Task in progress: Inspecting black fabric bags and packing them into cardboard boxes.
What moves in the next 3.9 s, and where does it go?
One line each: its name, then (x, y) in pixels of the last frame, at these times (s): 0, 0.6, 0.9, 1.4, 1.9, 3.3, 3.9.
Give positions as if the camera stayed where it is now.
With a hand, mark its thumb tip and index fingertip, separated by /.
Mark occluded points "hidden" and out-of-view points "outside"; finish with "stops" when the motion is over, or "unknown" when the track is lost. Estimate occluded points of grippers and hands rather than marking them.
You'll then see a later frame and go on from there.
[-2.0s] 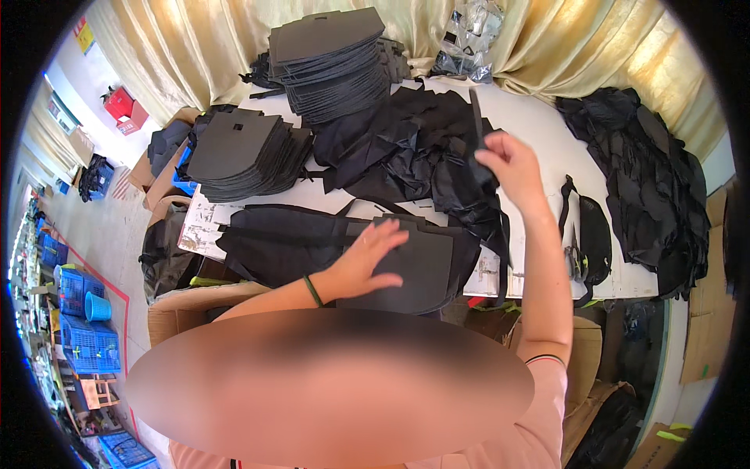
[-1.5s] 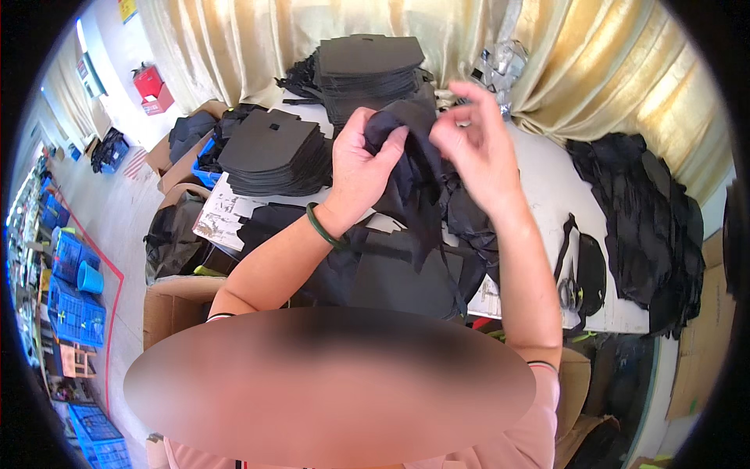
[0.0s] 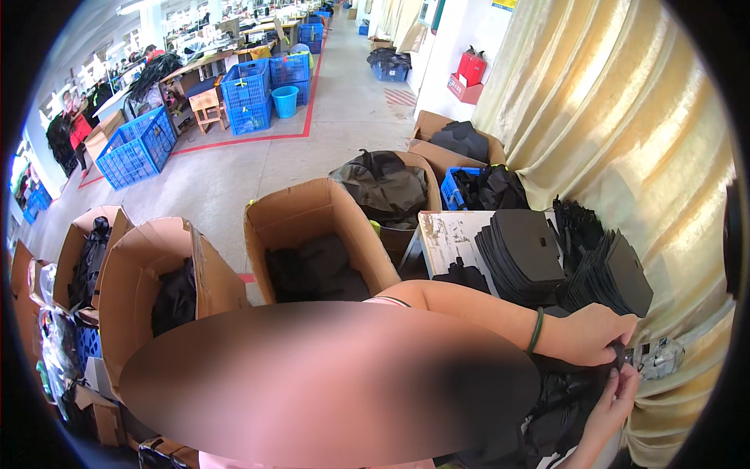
black fabric piece with strap: (582, 385) (576, 389) (562, 368) (553, 335) (485, 343) (467, 366) (474, 368)
left hand: (609, 357)/(618, 341) (590, 366)/(603, 352) (559, 301)/(571, 293) (555, 310)/(568, 304) (463, 244)/(478, 243) (467, 289)/(468, 281) (472, 250)/(471, 254)
right hand: (618, 376)/(622, 369) (608, 390)/(621, 382) (571, 428)/(581, 421) (553, 370)/(582, 354) (502, 432)/(506, 424) (476, 423)/(497, 410) (469, 423)/(493, 408)

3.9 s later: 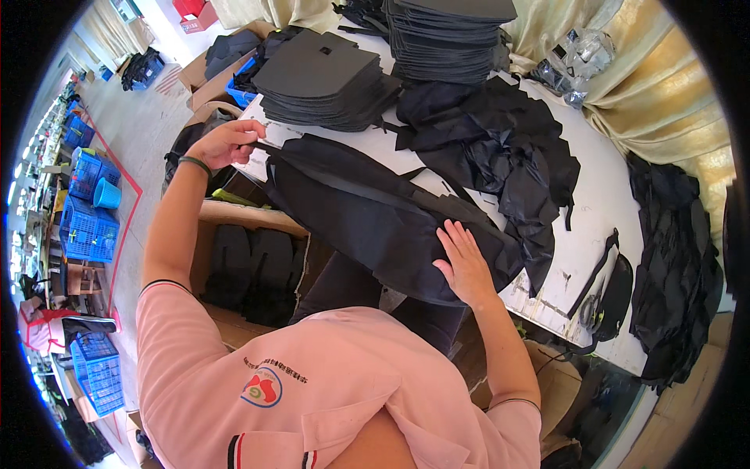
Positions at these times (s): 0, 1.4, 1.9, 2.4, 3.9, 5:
left hand: (259, 137)/(263, 139) (246, 182)/(253, 181) (266, 177)/(272, 177) (258, 179)/(267, 174) (275, 118)/(269, 118) (348, 89)/(338, 84)
right hand: (437, 263)/(442, 231) (462, 242)/(471, 220) (467, 221)/(474, 220) (482, 198)/(485, 194) (433, 237)/(445, 203) (424, 174)/(421, 170)

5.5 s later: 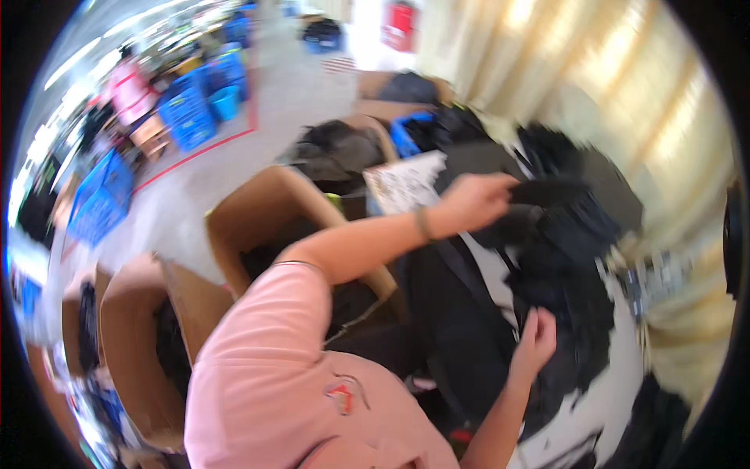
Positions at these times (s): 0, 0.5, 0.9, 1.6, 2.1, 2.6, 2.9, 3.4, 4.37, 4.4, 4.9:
black fabric piece with strap: (457, 322) (470, 332) (470, 354) (477, 377) (468, 351) (481, 372) (486, 380) (502, 410) (454, 299) stops
dark gray slotted panel: (541, 193) (522, 270) (489, 318) (485, 320) (472, 295) (492, 312) (489, 325) (488, 333) (488, 373) stops
left hand: (497, 198)/(506, 186) (479, 264)/(492, 256) (483, 322)/(518, 293) (459, 377)/(504, 303) (475, 275)/(490, 282) (496, 318)/(520, 296) (501, 319)/(517, 312) (517, 278)/(518, 275) (495, 354)/(514, 352) (491, 356)/(510, 356) (489, 351)/(517, 348)
right hand: (530, 309)/(531, 308) (533, 307)/(534, 311) (516, 312)/(521, 311) (510, 309)/(510, 310) (501, 311)/(504, 314) (503, 318)/(508, 310) (510, 324)/(511, 313) (518, 349)/(526, 324) (508, 374)/(528, 362) (509, 375)/(528, 363) (503, 367)/(523, 359)

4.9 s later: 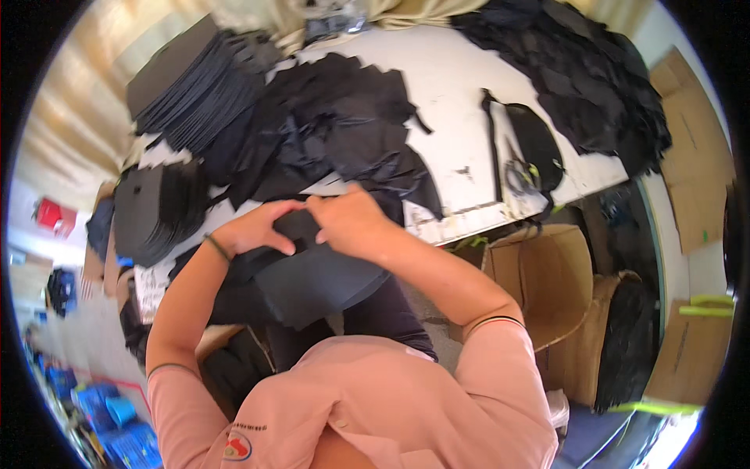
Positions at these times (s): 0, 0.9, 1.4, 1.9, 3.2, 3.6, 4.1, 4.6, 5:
dark gray slotted panel: (316, 270) (322, 256) (329, 250) stops
left hand: (295, 257)/(313, 213) (326, 316)/(341, 284) (324, 311)/(330, 282) (319, 314)/(322, 285) (299, 340)/(302, 307) (298, 340)/(304, 304) (297, 341)/(302, 305) (295, 340)/(302, 304) (303, 339)/(308, 305)
right hand: (326, 239)/(323, 212) (339, 236)/(335, 202) (328, 233)/(327, 199) (382, 179)/(392, 145) (536, 171)/(538, 167) stops

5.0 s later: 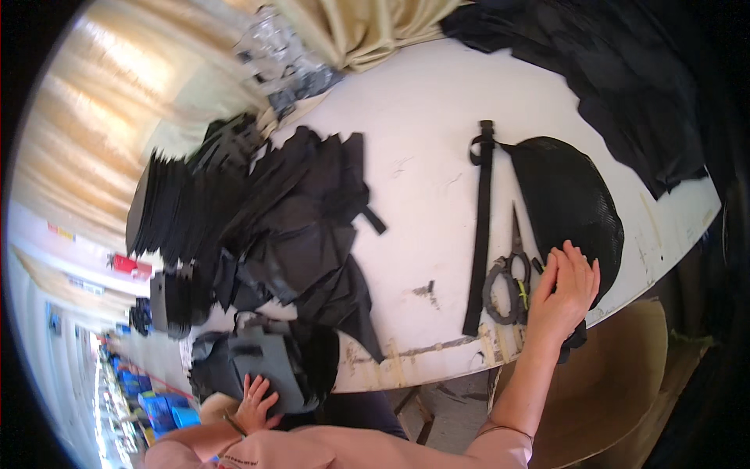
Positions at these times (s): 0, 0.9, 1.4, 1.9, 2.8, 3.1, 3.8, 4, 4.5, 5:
black fabric piece with strap: hidden (302, 242) (136, 299) (140, 336) (99, 319) (92, 338) (140, 360) (143, 356) (157, 373) (168, 384)
shiny black fabric piece: hidden (382, 231) (235, 276) (253, 380) (280, 344) (257, 224) (301, 256) stops
left hand: (280, 419)/(277, 398) (234, 370)/(229, 360) (138, 297)/(125, 269) (125, 299)/(114, 290) (91, 346)/(73, 338) (77, 357)/(64, 350) (146, 349)/(130, 333) (146, 339)/(138, 331) (145, 333)/(134, 330) (135, 346)/(128, 336)
right hand: (555, 258)/(559, 251) (309, 271)/(304, 251) (119, 293)/(115, 273) (115, 328)/(104, 292) (215, 349)/(213, 340) (202, 188)/(196, 150) (122, 362)/(104, 346) (121, 364)/(106, 346) (135, 407)/(127, 396) (148, 441)/(135, 431)

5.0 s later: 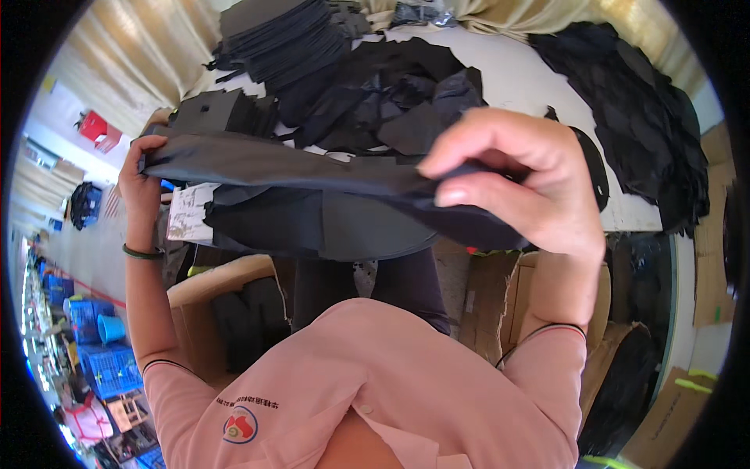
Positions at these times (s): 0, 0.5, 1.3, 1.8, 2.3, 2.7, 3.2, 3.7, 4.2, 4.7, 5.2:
black fabric piece with strap: (316, 174) (311, 273) (322, 217) (326, 209) (327, 206) (310, 219) (316, 229) (299, 215) (296, 216) (297, 217) (315, 212)
dark gray slotted panel: (205, 115) (205, 115) (205, 115) (205, 115) (205, 115) (205, 115) (205, 115) (205, 115) (186, 131) (189, 129) (220, 127)
left hand: (156, 164)/(159, 142) (187, 270)/(193, 254) (223, 217)/(217, 207) (185, 199)/(183, 191) (206, 156)/(200, 136) (237, 168)/(229, 142) (302, 186)/(298, 164) (213, 163)/(202, 143) (210, 161)/(204, 148) (209, 160)/(208, 145) (208, 180)/(211, 159)
right hand: (445, 196)/(436, 170) (451, 290)/(446, 274) (371, 242)/(356, 197) (368, 242)/(355, 199) (373, 240)/(361, 196) (378, 239)/(361, 197) (323, 198)/(309, 167) (322, 198)/(312, 188) (316, 185)/(315, 184) (315, 191)/(312, 186) (304, 139)/(309, 138)

